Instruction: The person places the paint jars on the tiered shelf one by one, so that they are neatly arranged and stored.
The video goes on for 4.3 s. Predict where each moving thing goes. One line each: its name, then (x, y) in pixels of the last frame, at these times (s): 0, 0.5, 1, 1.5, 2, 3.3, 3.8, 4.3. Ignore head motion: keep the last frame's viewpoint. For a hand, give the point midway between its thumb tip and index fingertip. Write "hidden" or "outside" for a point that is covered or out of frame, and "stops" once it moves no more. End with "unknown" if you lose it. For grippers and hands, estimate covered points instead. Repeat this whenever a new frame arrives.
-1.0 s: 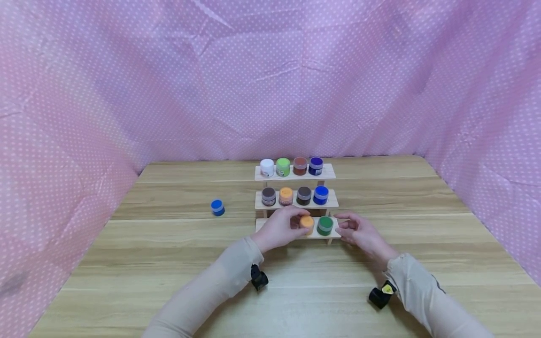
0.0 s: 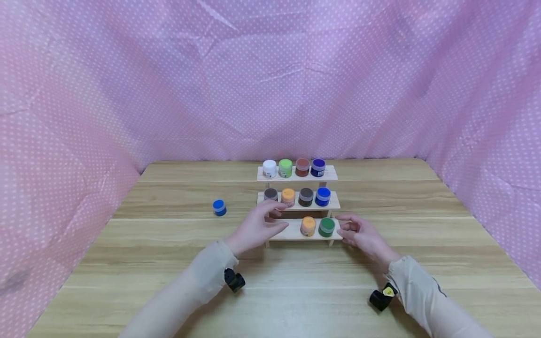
left hand: (287, 218) (269, 213) (246, 208) (227, 203) (221, 200) (220, 206) stops

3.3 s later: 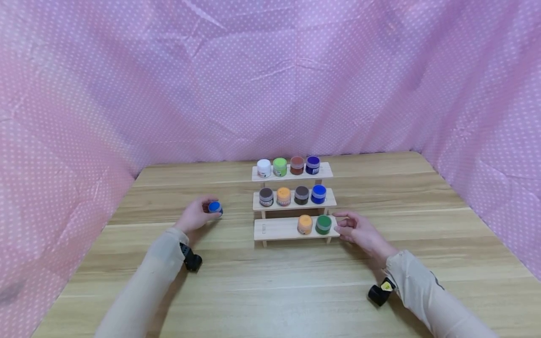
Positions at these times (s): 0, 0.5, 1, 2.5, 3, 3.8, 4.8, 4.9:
light blue paint jar: (215, 208) (215, 208) (215, 208) (215, 208) (216, 208) (215, 208) (214, 197) (215, 197)
left hand: (215, 208) (215, 209) (214, 209) (214, 208) (215, 209) (213, 206) (212, 196) (213, 195)

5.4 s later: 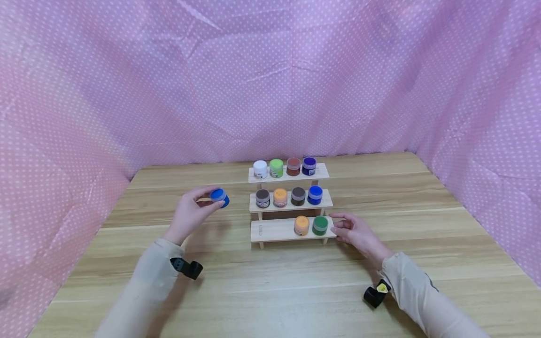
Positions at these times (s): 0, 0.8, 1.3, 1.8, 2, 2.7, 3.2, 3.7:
light blue paint jar: (220, 197) (248, 202) (264, 209) (277, 215) (281, 219) (285, 224) stops
left hand: (218, 195) (248, 202) (266, 208) (281, 216) (284, 220) (287, 226) stops

